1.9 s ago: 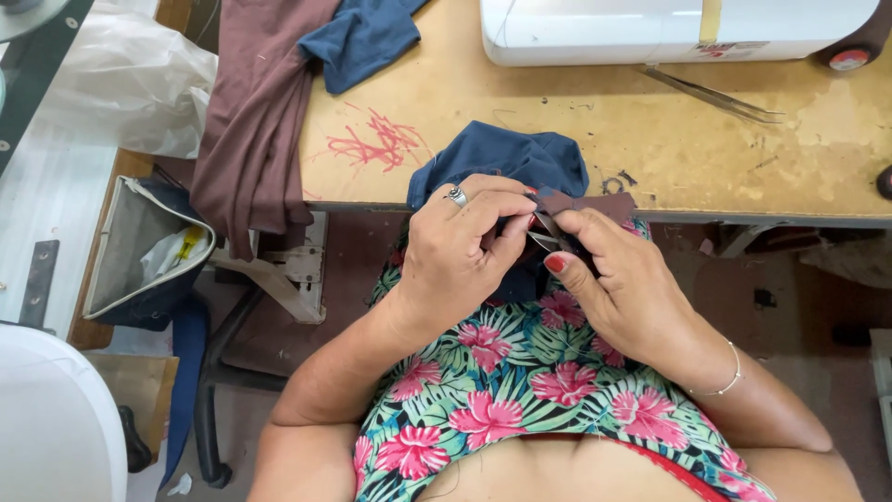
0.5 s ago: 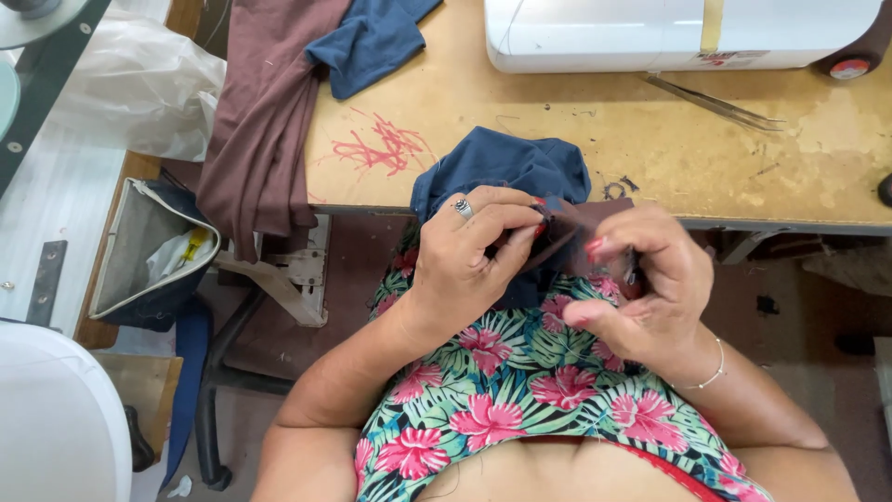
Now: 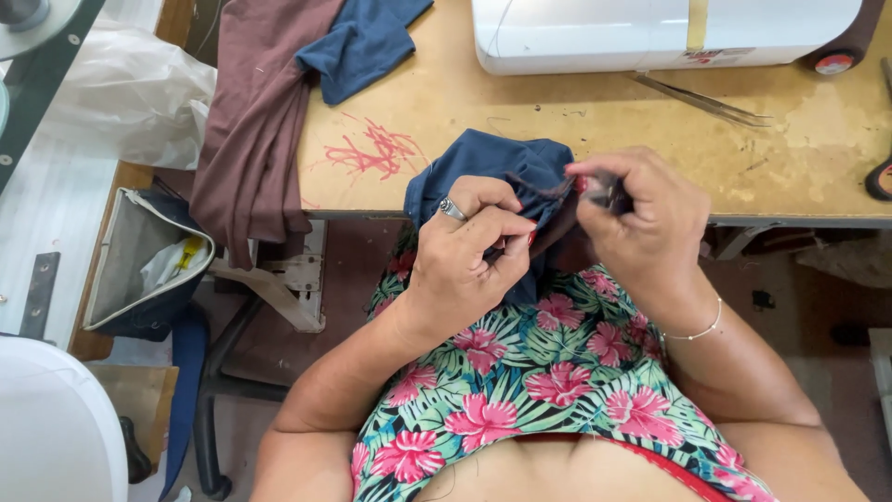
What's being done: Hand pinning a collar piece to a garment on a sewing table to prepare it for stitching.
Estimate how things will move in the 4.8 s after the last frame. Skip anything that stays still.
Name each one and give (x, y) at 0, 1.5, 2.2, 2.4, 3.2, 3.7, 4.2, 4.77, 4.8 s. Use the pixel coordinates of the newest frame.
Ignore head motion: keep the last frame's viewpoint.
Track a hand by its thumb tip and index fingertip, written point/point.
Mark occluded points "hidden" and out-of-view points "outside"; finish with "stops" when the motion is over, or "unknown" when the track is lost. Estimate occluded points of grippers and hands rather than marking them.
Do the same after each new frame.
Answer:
brown collar strip: (569, 216) (598, 212) (591, 210) (591, 211) (558, 252) (583, 233) (572, 241) stops
blue-handled thread snips: (608, 192) (557, 233) (555, 233) (557, 233) (594, 221) (622, 199) (617, 220) (622, 191) (622, 189)
left hand: (521, 221)/(524, 228) (527, 205)/(530, 211) (526, 213)/(533, 218) (528, 216)/(537, 221) (536, 217)/(542, 217) (556, 236)/(534, 223) (606, 269)/(554, 206) (536, 212)/(541, 220) (535, 217)/(536, 226)
right hand: (585, 197)/(569, 180) (560, 237)/(551, 219) (562, 238)/(550, 225) (563, 237)/(552, 231) (546, 225)/(571, 185) (593, 195)/(593, 193) (582, 215)/(579, 215) (592, 194)/(579, 201) (590, 194)/(579, 200)

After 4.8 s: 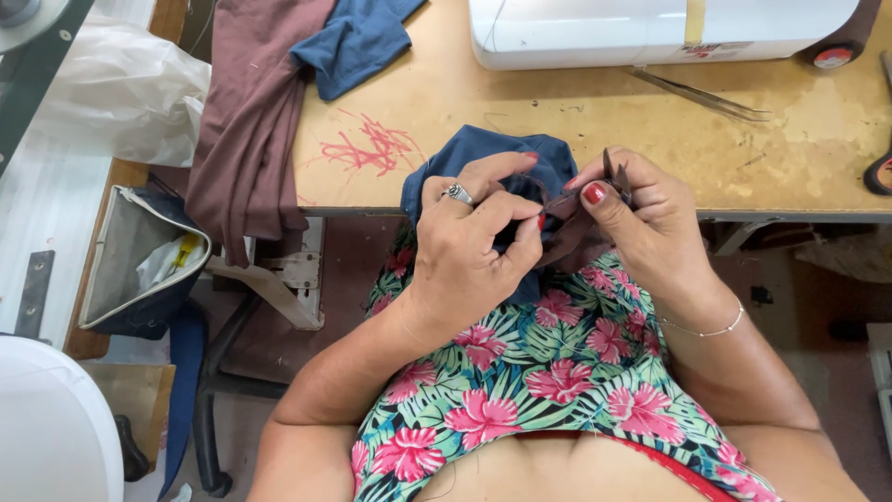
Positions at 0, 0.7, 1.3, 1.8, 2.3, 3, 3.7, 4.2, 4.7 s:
navy shirt with brown sleeves: (495, 151) (494, 162) (502, 166) stops
brown collar strip: (570, 231) (586, 207) (562, 243) (555, 239) (591, 208) (558, 217) (560, 250) (555, 238) (555, 239)
blue-handled thread snips: (619, 183) (557, 232) (610, 169) (564, 226) (557, 228) (562, 233) (601, 216) (599, 237) (596, 240)
left hand: (531, 212)/(532, 221) (519, 206)/(523, 202) (526, 204)/(530, 207) (521, 202)/(528, 203) (526, 210)/(534, 207) (538, 222)/(546, 219) (544, 235)/(539, 228) (536, 218)/(534, 224) (540, 220)/(537, 219)
right hand: (587, 189)/(575, 194) (565, 256)/(557, 208) (586, 174)/(597, 154) (568, 234)/(547, 213) (561, 233)/(549, 221) (573, 235)/(564, 245) (574, 201)/(572, 201) (576, 229)/(565, 220) (574, 227)/(564, 218)

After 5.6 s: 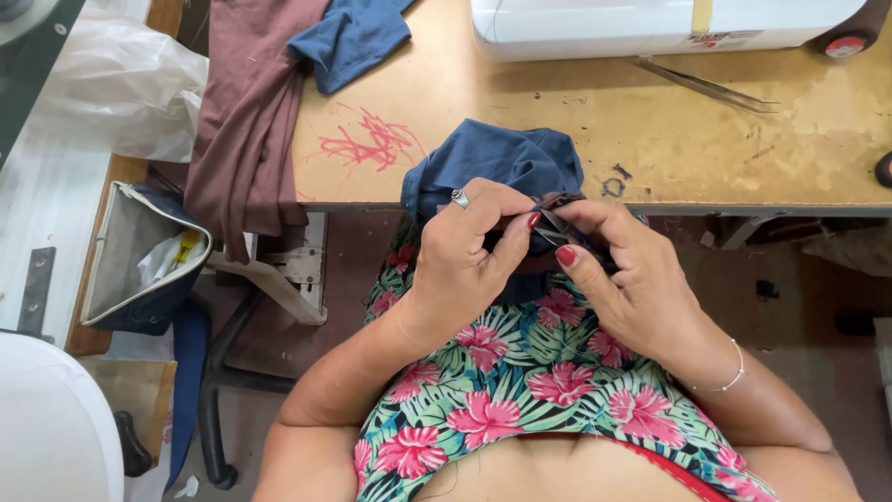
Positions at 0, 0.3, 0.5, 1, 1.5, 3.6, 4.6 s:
navy shirt with brown sleeves: (499, 162) (495, 162) (496, 162) (494, 164) (494, 165) (490, 136) (497, 135)
brown collar strip: (560, 204) (555, 202) (553, 201) (545, 209) (544, 249) (776, 176) (752, 167)
blue-handled thread snips: (562, 233) (558, 232) (557, 232) (560, 233) (558, 229) outside (660, 166)
left hand: (523, 215)/(527, 213) (523, 215)/(525, 215) (525, 217)/(527, 217) (530, 218)/(536, 216) (534, 224)/(542, 224) (479, 155)/(453, 150) (467, 159)/(468, 137)
right hand: (567, 251)/(561, 212) (564, 252)/(559, 216) (562, 251)/(557, 216) (565, 244)/(561, 223) (568, 235)/(562, 227) (870, 105)/(864, 105) (573, 152)/(597, 123)

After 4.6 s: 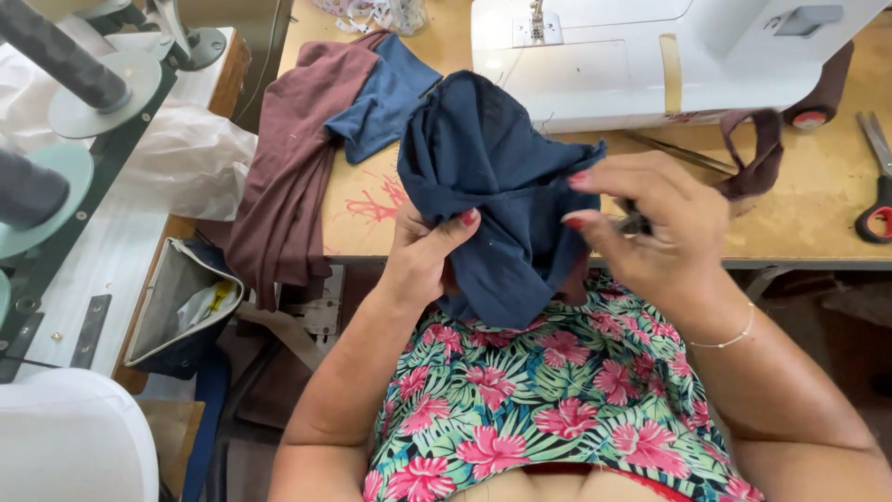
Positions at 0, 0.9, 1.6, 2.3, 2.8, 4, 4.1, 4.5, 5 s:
navy shirt with brown sleeves: (499, 195) (484, 221) (492, 220) (480, 196) (471, 198) (484, 219) stops
blue-handled thread snips: (634, 220) hidden (750, 118) (708, 105) (680, 116) (525, 180) (505, 178) (524, 132) (504, 154)
left hand: (474, 215)/(475, 197) (450, 236)/(448, 222) (460, 236)/(457, 223) (298, 121)/(281, 116) (292, 112)/(279, 138) (494, 266)/(480, 212) (511, 275)/(494, 224) (512, 286)/(503, 230) (510, 283)/(501, 230)
right hand: (562, 208)/(579, 185) outside/(808, 55) (692, 108)/(694, 157) (659, 86)/(664, 106) (627, 104)/(632, 110) (530, 199)/(523, 185) (513, 199)/(502, 188) (521, 134)/(533, 146) (490, 166)/(494, 173)

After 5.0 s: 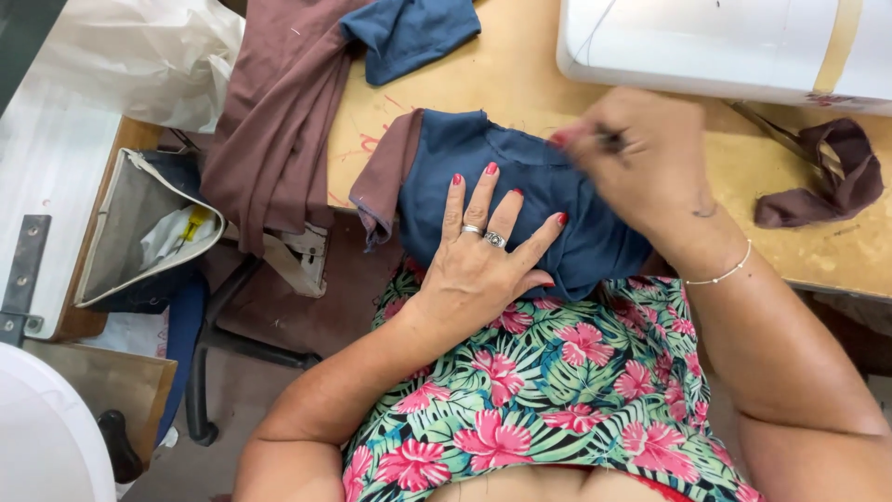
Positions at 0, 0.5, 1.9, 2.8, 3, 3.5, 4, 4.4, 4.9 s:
navy shirt with brown sleeves: (537, 199) (535, 207) (524, 243) (544, 255) (539, 263) (548, 255) (569, 247) (559, 254) (541, 260)
blue-handled thread snips: (610, 139) (549, 161) (589, 141) stops
left hand: (550, 277)/(560, 219) (552, 278)/(557, 220) (505, 185)/(483, 170) (514, 188)/(524, 208) (525, 184)/(527, 191) (523, 182)/(531, 200) (525, 185)/(535, 199) (523, 184)/(530, 204) (523, 176)/(543, 196)
right hand: (561, 131)/(564, 141) (521, 164)/(536, 165) (556, 187)/(522, 149) (583, 133)/(583, 136) (545, 194)/(565, 181) (591, 200)/(592, 180) (706, 147)/(751, 140) (678, 180)/(649, 172) (568, 198)/(571, 192)

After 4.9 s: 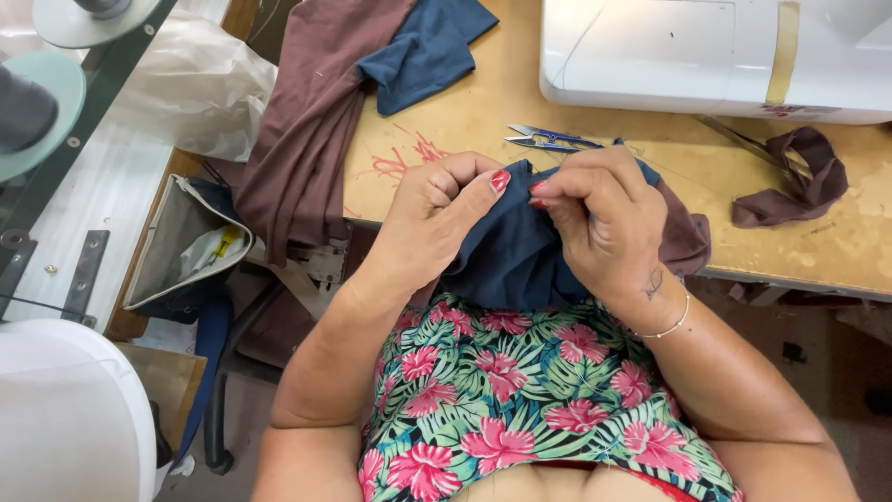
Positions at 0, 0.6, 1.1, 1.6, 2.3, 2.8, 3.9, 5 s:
navy shirt with brown sleeves: (521, 243) (519, 228) (522, 230) (532, 225) (532, 242) (538, 234) (516, 248) (521, 236)
left hand: (502, 172)/(519, 188) (482, 162)/(493, 187) (480, 158)/(486, 185) (473, 159)/(479, 185) (491, 181)/(519, 176) (491, 178)/(517, 173) (485, 185)/(515, 177) (469, 164)/(495, 164)
right hand: (539, 187)/(544, 184) (587, 193)/(586, 196) (562, 203)/(570, 212) (696, 203)/(656, 249) (565, 179)/(573, 164) (648, 161)/(618, 195) (541, 167)/(527, 170) (590, 170)/(576, 161)

